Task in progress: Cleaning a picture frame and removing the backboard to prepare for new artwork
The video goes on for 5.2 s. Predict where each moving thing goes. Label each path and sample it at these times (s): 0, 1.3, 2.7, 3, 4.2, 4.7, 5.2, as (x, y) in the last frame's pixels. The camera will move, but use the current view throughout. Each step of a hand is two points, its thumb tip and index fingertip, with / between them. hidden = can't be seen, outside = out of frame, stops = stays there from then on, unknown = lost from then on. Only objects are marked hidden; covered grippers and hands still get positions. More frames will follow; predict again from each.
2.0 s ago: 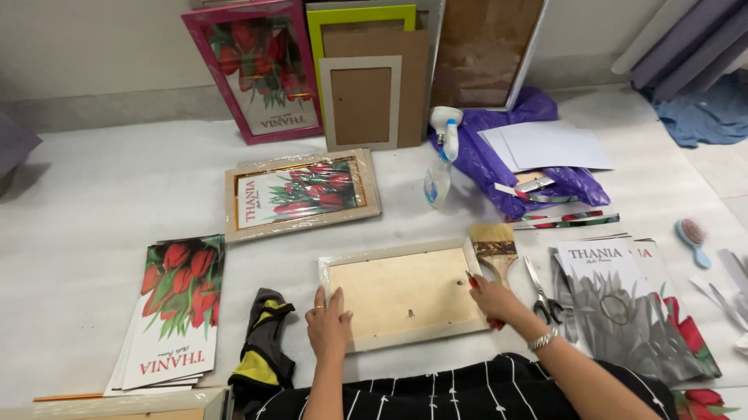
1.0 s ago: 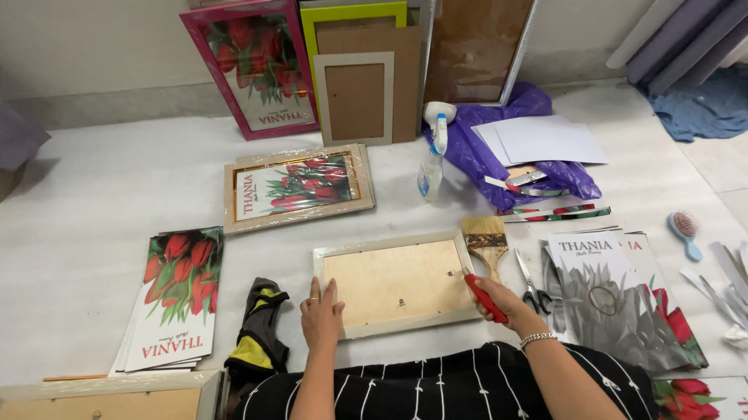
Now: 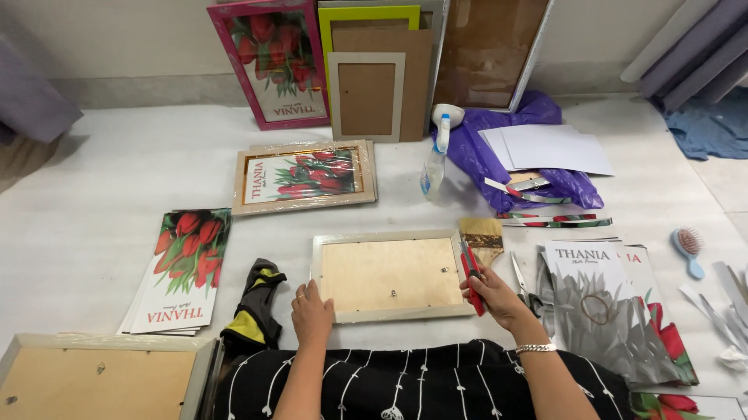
red utility knife: (471, 278) (480, 304) (477, 294) (479, 294) (492, 297) stops
left hand: (330, 302)/(312, 283) (321, 303)/(312, 282) (443, 270)/(450, 266) (443, 267)/(459, 264) (441, 265)/(455, 270) (453, 272)/(458, 275) (457, 281)/(458, 284)
right hand: (471, 276)/(472, 264) (471, 303)/(476, 293) (481, 293)/(478, 297) (481, 294)/(478, 294) (473, 290)/(474, 294) (460, 290)/(474, 295) (462, 295)/(471, 299)

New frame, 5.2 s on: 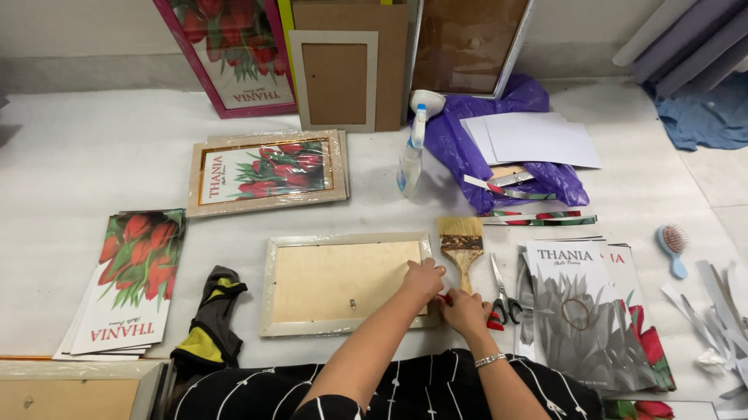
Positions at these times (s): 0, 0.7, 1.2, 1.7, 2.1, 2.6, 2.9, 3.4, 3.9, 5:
wooden backboard: (348, 281) (352, 281) (365, 276) (350, 294) (347, 299) (351, 293) (360, 256) (307, 192) (312, 202) (313, 202)
red utility knife: (467, 310) (473, 311) (478, 318) (476, 296) (486, 313) (481, 345) stops
left hand: (435, 284)/(436, 287) (437, 282)/(433, 286) (454, 265)/(451, 272) (442, 291)/(440, 290) (452, 317)/(451, 285) (277, 293)/(275, 272) (271, 318)/(255, 300) (268, 315)/(260, 290) (268, 314)/(262, 293) (309, 320)/(278, 275)
right hand: (437, 301)/(448, 304) (445, 299)/(449, 300) (443, 303)/(452, 305) (469, 292)/(478, 294) (457, 282)/(452, 277) (428, 299)/(427, 284) (437, 281)/(434, 266) (377, 209)/(378, 198) (377, 219)/(388, 208) (400, 311)/(415, 281)

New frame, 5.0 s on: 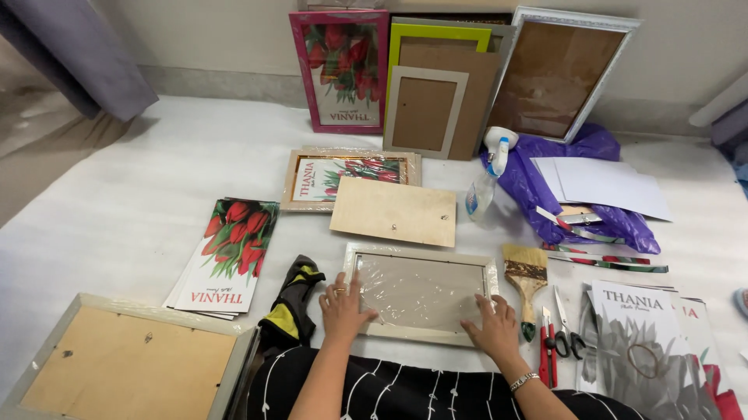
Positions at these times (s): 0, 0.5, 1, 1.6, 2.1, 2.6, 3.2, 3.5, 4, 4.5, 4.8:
wide paintbrush: (526, 279) (526, 279) (526, 279) (546, 268) (561, 251) (556, 254) (557, 253) (545, 262) (527, 269) stops
clear plastic film: (418, 295) (427, 294) (502, 286) (488, 293) (526, 293) stops
left hand: (376, 314)/(356, 268) (394, 289)/(392, 289) (518, 293)/(516, 288) (477, 320)/(485, 295) (555, 329)/(566, 322) (508, 314)/(506, 296) (455, 317)/(461, 303) (388, 318)/(387, 303) (355, 320)/(347, 297) stops
right hand: (463, 321)/(479, 295) (506, 301)/(512, 294) (503, 297)/(513, 282) (544, 297)/(554, 294) (562, 294)/(559, 287) (548, 297)/(553, 286) (535, 290)/(541, 281) (538, 299)/(548, 292) (491, 324)/(486, 324) stops

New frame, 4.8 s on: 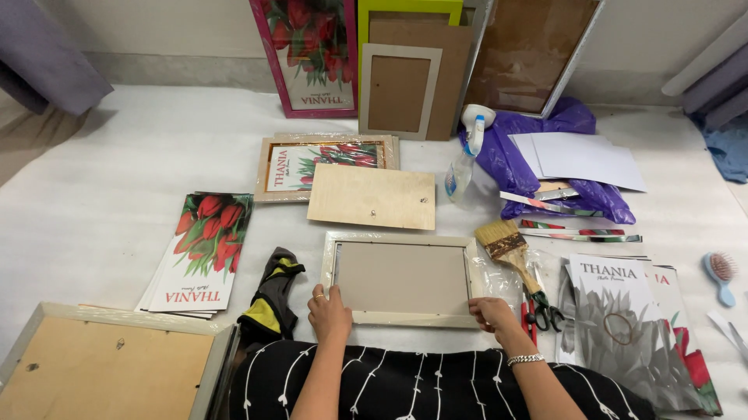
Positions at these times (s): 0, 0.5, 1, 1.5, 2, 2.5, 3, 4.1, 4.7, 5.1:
grey cardboard sheet: (403, 279) (403, 279) (406, 278) (411, 278) (443, 280) (468, 275) (526, 265) hidden hidden hidden
red tulip print sheet: (203, 252) (203, 252) (203, 252) (203, 252) (203, 252) (203, 252) (203, 252) (223, 221) (200, 249) (200, 249)
left hand: (344, 311)/(335, 288) (347, 309)/(338, 290) (350, 306)/(338, 289) (348, 309)/(336, 286) (346, 310)/(334, 288) (349, 310)/(334, 287) (340, 312)/(334, 287) (215, 268)/(201, 267) (214, 267)/(162, 270) (320, 279)/(298, 266)
right hand: (479, 304)/(467, 304) (477, 308)/(469, 300) (468, 300)/(471, 300) (477, 297)/(477, 297) (514, 298)/(514, 297) (545, 290)/(544, 291) (611, 294)/(608, 287) (403, 327)/(401, 315) (443, 309)/(442, 303) (539, 286)/(539, 283)

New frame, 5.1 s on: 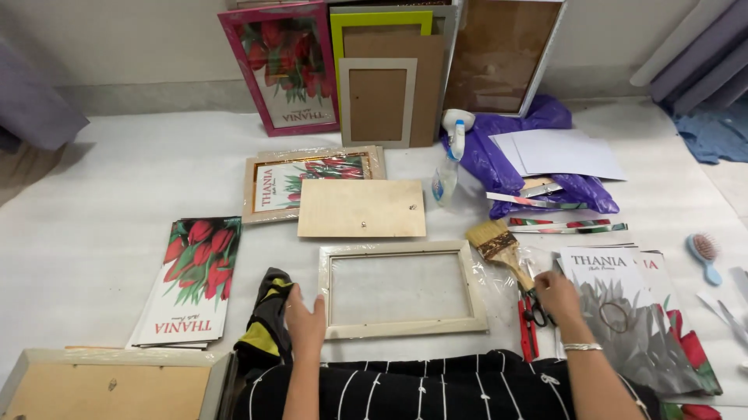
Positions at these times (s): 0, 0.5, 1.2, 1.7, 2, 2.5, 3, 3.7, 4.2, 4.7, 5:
wide paintbrush: (503, 252) (514, 248) (469, 285) (435, 279) (412, 269) (376, 271) (371, 272) (403, 292) (421, 286) (397, 308) (365, 309)
left hand: (319, 299)/(295, 287) (328, 313)/(314, 296) (327, 320)/(318, 297) (334, 318)/(322, 301) (335, 315)/(323, 299) (335, 311)/(324, 301) (331, 303)/(325, 302) (323, 296)/(325, 300) (319, 296)/(324, 304) stops
right hand: (538, 285)/(538, 281) (531, 281)/(542, 276) (478, 256)/(481, 256) (435, 278)/(437, 259) (417, 264)/(426, 262) (383, 266)/(393, 263) (388, 273)/(391, 255) (428, 287)/(439, 268) (447, 285)/(452, 274) (426, 296)/(435, 287) (397, 292)/(407, 278)

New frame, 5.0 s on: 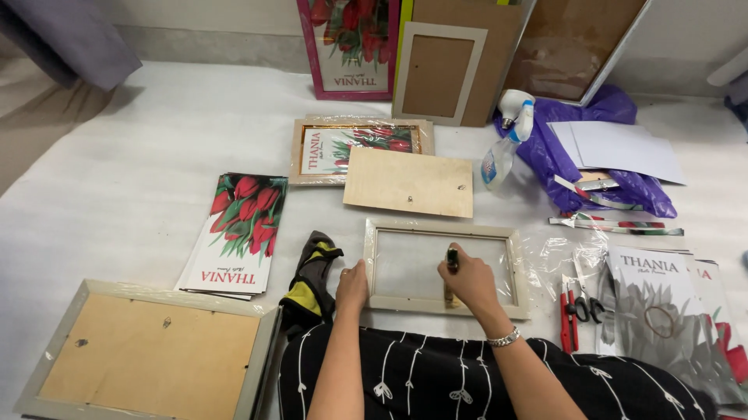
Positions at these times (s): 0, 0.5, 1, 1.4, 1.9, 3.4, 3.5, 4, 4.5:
wide paintbrush: (450, 273) (403, 268) (402, 286) (398, 214) (398, 255) (488, 275) (499, 253) (503, 257) (505, 260)
right hand: (440, 267)/(449, 256) (392, 267)/(404, 254) (401, 263)/(403, 267) (402, 208)/(409, 214) (397, 241)/(403, 240) (488, 269)/(490, 264) (497, 247)/(502, 245) (507, 251)/(507, 247) (512, 255)/(506, 249)

